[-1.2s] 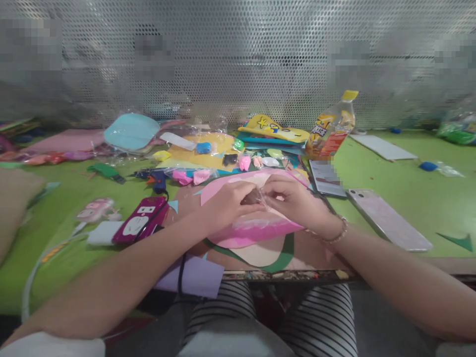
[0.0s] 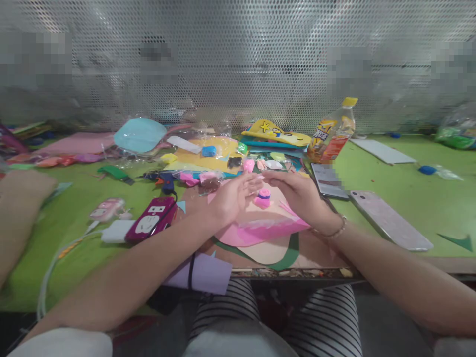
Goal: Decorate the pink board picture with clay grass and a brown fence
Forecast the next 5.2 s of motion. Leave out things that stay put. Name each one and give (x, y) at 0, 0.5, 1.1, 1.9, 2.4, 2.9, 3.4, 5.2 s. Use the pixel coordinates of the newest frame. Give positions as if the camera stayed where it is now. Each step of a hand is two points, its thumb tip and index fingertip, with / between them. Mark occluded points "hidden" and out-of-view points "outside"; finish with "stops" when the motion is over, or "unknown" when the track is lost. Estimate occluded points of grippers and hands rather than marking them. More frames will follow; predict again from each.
left hand: (249, 169)/(265, 174) (227, 167)/(270, 176) (213, 160)/(256, 166) (230, 171)/(265, 178) (227, 172)/(266, 178) (231, 176)/(267, 182) (227, 171)/(264, 178) (231, 176)/(263, 178)
right hand: (273, 184)/(261, 175) (249, 224)/(230, 206) (246, 252)/(231, 200) (248, 247)/(231, 199) (252, 239)/(236, 193) (248, 230)/(236, 187) (249, 240)/(234, 193) (259, 230)/(238, 190)

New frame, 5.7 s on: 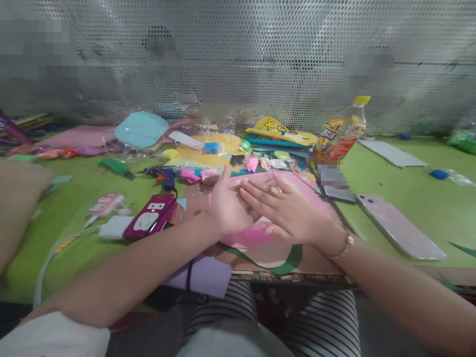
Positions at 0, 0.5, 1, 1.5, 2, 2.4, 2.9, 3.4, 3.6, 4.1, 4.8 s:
small strip of brown clay: hidden hidden hidden hidden (259, 197) (253, 199) (244, 203) (229, 202) (237, 203) (239, 196) (236, 195)
right hand: (256, 236)/(237, 194) (250, 245)/(232, 197) (248, 245)/(231, 199) (266, 226)/(250, 180) (264, 206)/(256, 198) (264, 196)/(261, 195) (247, 197)/(245, 200) (235, 195)/(231, 199) (247, 194)/(242, 199) (245, 188)/(239, 194) (244, 192)/(239, 197)

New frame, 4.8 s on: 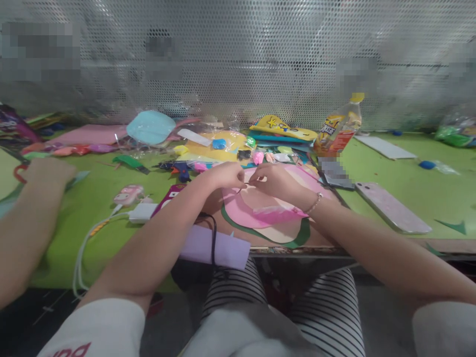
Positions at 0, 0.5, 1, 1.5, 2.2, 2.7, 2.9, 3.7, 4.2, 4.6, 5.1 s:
left hand: (245, 188)/(240, 189) (240, 194)/(241, 193) (238, 199)/(239, 205) (257, 209)/(248, 191) (255, 209)/(245, 190) (255, 208)/(242, 189) unknown
right hand: (255, 181)/(250, 185) (258, 187)/(254, 190) (260, 190)/(261, 195) (266, 195)/(263, 198) (267, 190)/(264, 193) (270, 193)/(261, 188) (269, 193)/(260, 187) (260, 198)/(254, 194) (257, 200)/(248, 193) (262, 197)/(256, 195) (263, 196)/(256, 193)

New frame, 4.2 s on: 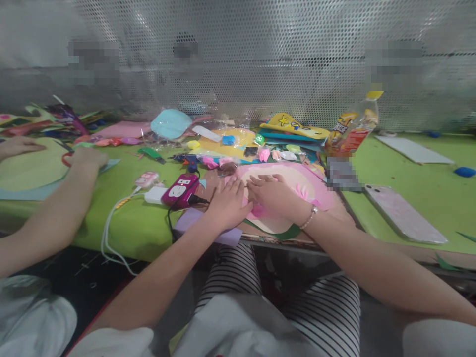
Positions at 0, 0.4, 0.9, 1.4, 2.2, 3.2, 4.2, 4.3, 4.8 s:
left hand: (254, 202)/(244, 181) (255, 202)/(246, 181) (256, 202)/(246, 181) (254, 202)/(243, 178) (253, 203)/(246, 181) (245, 170)/(245, 160) (251, 177)/(248, 170) stops
right hand: (256, 194)/(248, 187) (260, 192)/(256, 189) (262, 190)/(256, 188) (258, 194)/(251, 187) (258, 196)/(247, 186) (267, 169)/(258, 165) (262, 189)/(265, 191) stops

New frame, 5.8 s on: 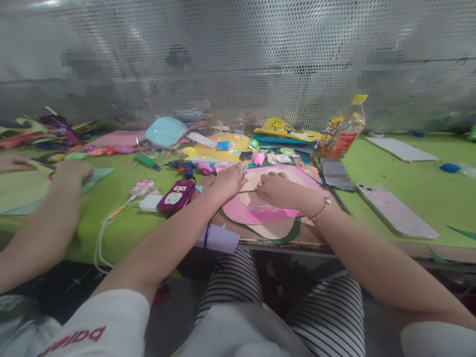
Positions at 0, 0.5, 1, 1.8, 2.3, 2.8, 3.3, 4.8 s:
small strip of brown clay: (249, 191) (249, 191) (248, 191) (251, 169) (253, 170) (252, 171) (253, 172) hidden
left hand: (246, 179)/(241, 171) (246, 179)/(241, 171) (246, 178)/(241, 171) (251, 177)/(247, 174) (253, 176)/(249, 173) (253, 175)/(248, 174) (254, 185)/(254, 176) (236, 177)/(229, 171)
right hand: (263, 193)/(264, 196) (261, 195)/(263, 199) (259, 196)/(258, 199) (258, 172)/(254, 171) (261, 169)/(256, 171) (259, 174)/(253, 170) (257, 173)/(253, 175) (246, 193)/(236, 194)

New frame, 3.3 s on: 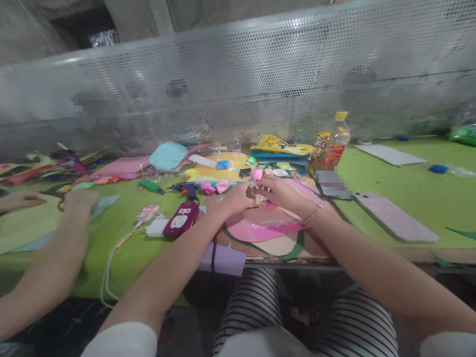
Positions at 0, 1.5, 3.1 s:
left hand: (256, 201)/(256, 192) (238, 194)/(231, 189) (244, 170)/(260, 183)
right hand: (258, 190)/(254, 192) (249, 209)/(240, 212) (251, 192)/(240, 190)

